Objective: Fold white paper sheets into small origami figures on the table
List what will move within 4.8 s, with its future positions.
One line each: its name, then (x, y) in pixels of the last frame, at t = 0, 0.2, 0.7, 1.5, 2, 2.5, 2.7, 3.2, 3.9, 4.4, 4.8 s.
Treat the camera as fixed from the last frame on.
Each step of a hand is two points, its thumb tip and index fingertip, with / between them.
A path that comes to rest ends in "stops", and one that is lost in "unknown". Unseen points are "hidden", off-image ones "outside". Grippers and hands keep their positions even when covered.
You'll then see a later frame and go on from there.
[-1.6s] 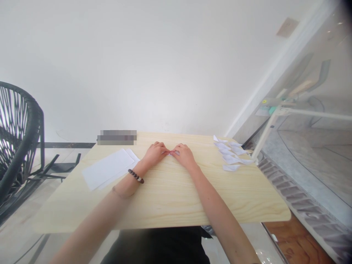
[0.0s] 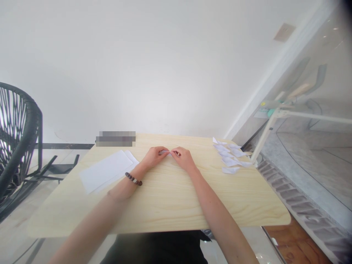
right hand: (173, 153)/(170, 154) (173, 153)/(170, 154) (173, 152)/(170, 154) (174, 151)/(172, 151) (174, 151)/(172, 152) (175, 151)/(172, 152) (174, 151)/(172, 152) (176, 149)/(175, 151) (179, 147)/(177, 150) (177, 149)/(174, 152) (175, 151)/(173, 154)

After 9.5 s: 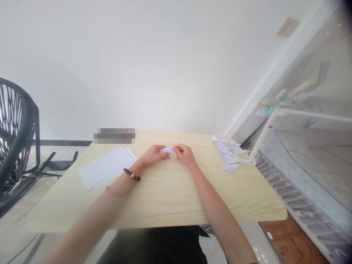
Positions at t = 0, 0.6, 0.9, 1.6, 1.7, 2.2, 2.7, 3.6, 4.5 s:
left hand: (169, 154)/(169, 157) (168, 154)/(169, 157) (168, 154)/(168, 158) (169, 154)/(169, 158) (169, 154)/(169, 158) (169, 154)/(166, 159) (170, 151)/(169, 152) (166, 146)/(169, 145) (167, 149)/(168, 148)

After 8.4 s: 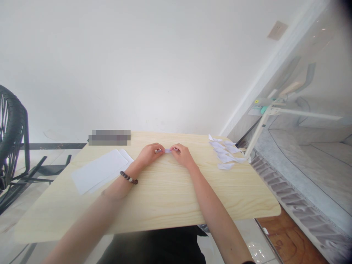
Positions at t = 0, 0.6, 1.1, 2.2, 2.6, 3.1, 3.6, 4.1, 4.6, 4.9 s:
left hand: (164, 153)/(165, 153) (164, 152)/(164, 152) (164, 154)/(166, 153) (166, 153)/(165, 152) (166, 154)/(166, 152) (167, 155)/(166, 152) (164, 151)/(163, 149) (160, 150)/(163, 152) (158, 148)/(164, 147) (160, 147)/(162, 147)

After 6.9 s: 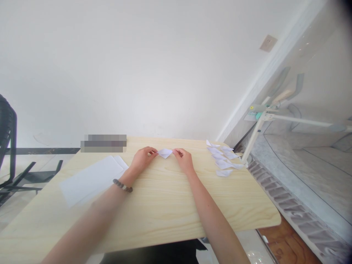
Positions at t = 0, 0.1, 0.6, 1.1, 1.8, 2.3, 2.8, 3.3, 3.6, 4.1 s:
small white folded origami paper: (165, 153) (165, 153) (165, 154) (166, 153) (167, 153) (173, 148) (221, 153) (244, 174) (241, 172) (241, 172)
left hand: (158, 153)/(158, 153) (157, 153)/(158, 153) (157, 153)/(157, 154) (158, 154)/(158, 154) (158, 154)/(158, 155) (161, 154)/(162, 156) (169, 159)/(171, 158) unknown
right hand: (175, 151)/(173, 151) (175, 151)/(173, 150) (175, 151)/(173, 152) (176, 152)/(174, 152) (177, 151)/(174, 151) (182, 147)/(179, 148) (229, 155)/(226, 155) (254, 175)/(251, 174) (253, 174)/(251, 172) (207, 160)/(205, 158)

